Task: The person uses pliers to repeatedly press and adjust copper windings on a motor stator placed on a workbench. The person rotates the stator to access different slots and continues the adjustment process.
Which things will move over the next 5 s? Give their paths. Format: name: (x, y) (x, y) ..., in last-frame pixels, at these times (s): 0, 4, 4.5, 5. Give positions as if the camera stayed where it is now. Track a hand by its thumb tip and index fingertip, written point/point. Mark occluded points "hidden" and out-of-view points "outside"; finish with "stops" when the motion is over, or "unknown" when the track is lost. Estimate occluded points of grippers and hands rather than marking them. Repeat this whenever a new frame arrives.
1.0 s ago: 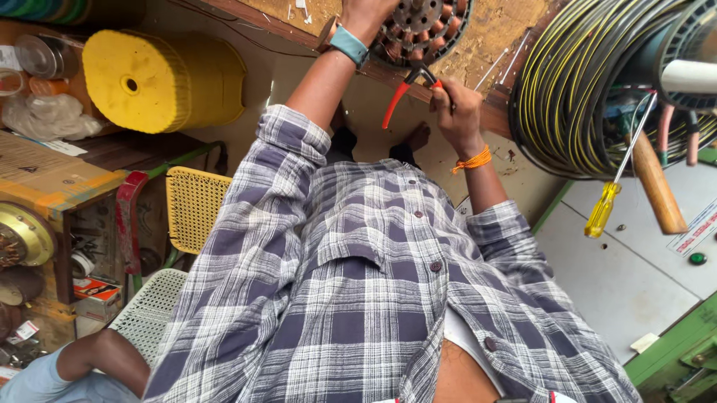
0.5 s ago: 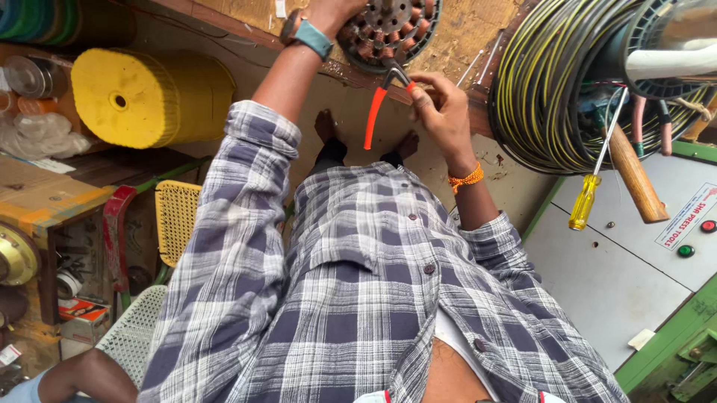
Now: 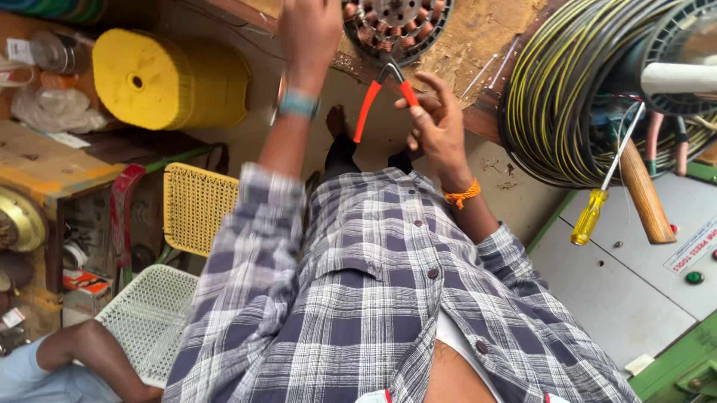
red-handled pliers: (390, 78) (417, 86) (392, 96) (395, 94)
copper-wound motor stator: (397, 13) hidden (275, 39) outside
right hand: (414, 109)/(421, 73) (430, 100)/(401, 80) (403, 125)/(393, 113) (399, 116)/(399, 90)

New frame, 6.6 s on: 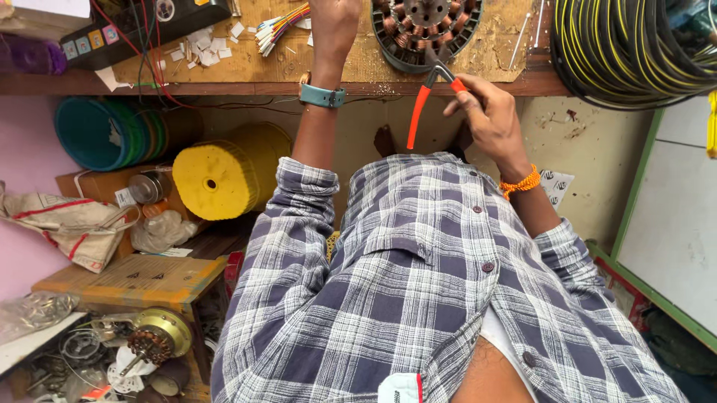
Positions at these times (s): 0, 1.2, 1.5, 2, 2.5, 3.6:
red-handled pliers: (437, 78) (437, 64) (442, 59) (444, 54) stops
copper-wound motor stator: (426, 16) (424, 3) outside outside stops
left hand: outside/(347, 3) outside outside/(379, 4) outside/(383, 5) outside outside
right hand: (461, 95)/(454, 81) (463, 71)/(459, 58) (468, 64)/(465, 48) (472, 59)/(466, 47) (472, 59)/(470, 36) (476, 53)/(472, 36)

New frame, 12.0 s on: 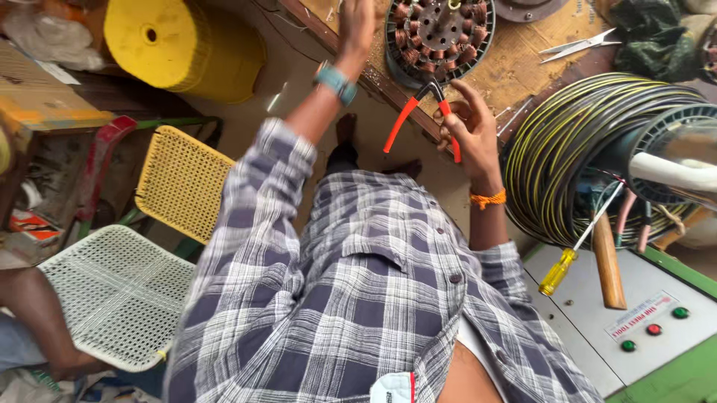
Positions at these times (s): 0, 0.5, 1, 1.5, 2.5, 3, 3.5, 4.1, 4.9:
red-handled pliers: (428, 98) (430, 102) (442, 109) (422, 97) (425, 98) (420, 99) (489, 119) (498, 170) (485, 203)
copper-wound motor stator: (440, 27) (440, 27) (440, 27) (442, 16) (437, 28) (429, 30) (430, 27) (415, 43) (415, 43)
right hand: (445, 115)/(453, 82) (439, 126)/(448, 92) (458, 121)/(409, 127) (426, 118)/(395, 116) (443, 107)/(391, 110) (416, 115)/(395, 114) (495, 133)/(471, 137) (476, 158)/(473, 133) (436, 161)/(429, 147)

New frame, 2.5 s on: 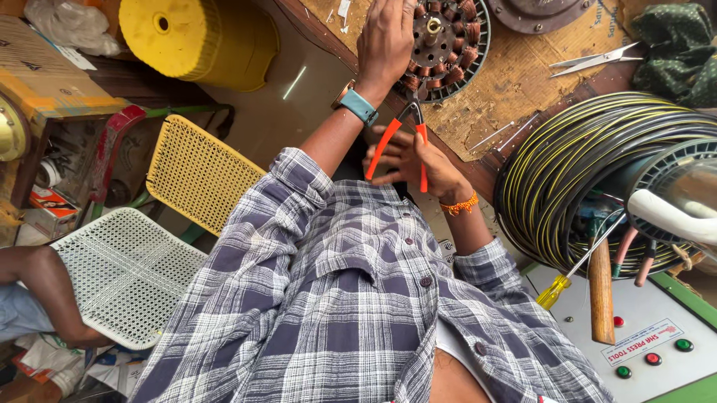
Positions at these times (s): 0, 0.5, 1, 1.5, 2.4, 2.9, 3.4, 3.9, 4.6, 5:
red-handled pliers: (408, 123) (403, 124) (474, 149) (487, 200) (472, 233) (471, 241) (421, 274) (448, 222) (453, 251) (443, 220)
copper-wound motor stator: (435, 40) (431, 39) (429, 38) (388, 71) stops
left hand: outside (398, 8)/(391, 16) (399, 2)/(393, 7) (419, 251)/(457, 256) unknown
right hand: (422, 136)/(375, 132) (396, 141)/(378, 137) (481, 165)/(454, 166) (463, 187)/(465, 157) (425, 184)/(423, 166) (402, 174)/(402, 155) (416, 183)/(415, 157) (430, 232)/(442, 199) (446, 249)/(454, 243) (435, 229)/(444, 222)

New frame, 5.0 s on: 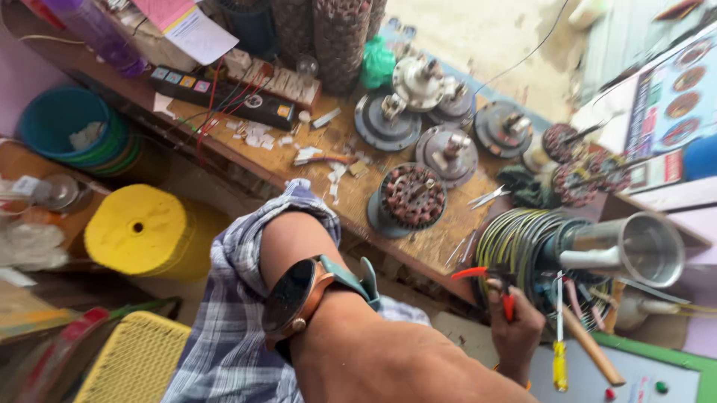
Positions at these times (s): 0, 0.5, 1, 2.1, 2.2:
red-handled pliers: (495, 282) (507, 294) (505, 283) (446, 269) (443, 271)
left hand: outside (501, 330)/(496, 317) (494, 320)/(506, 295) (393, 189)/(394, 166) (393, 189)/(398, 165)
right hand: (493, 292)/(497, 285) (495, 293)/(501, 285) (504, 301)/(512, 289) (444, 287)/(453, 267) (445, 288)/(452, 268)

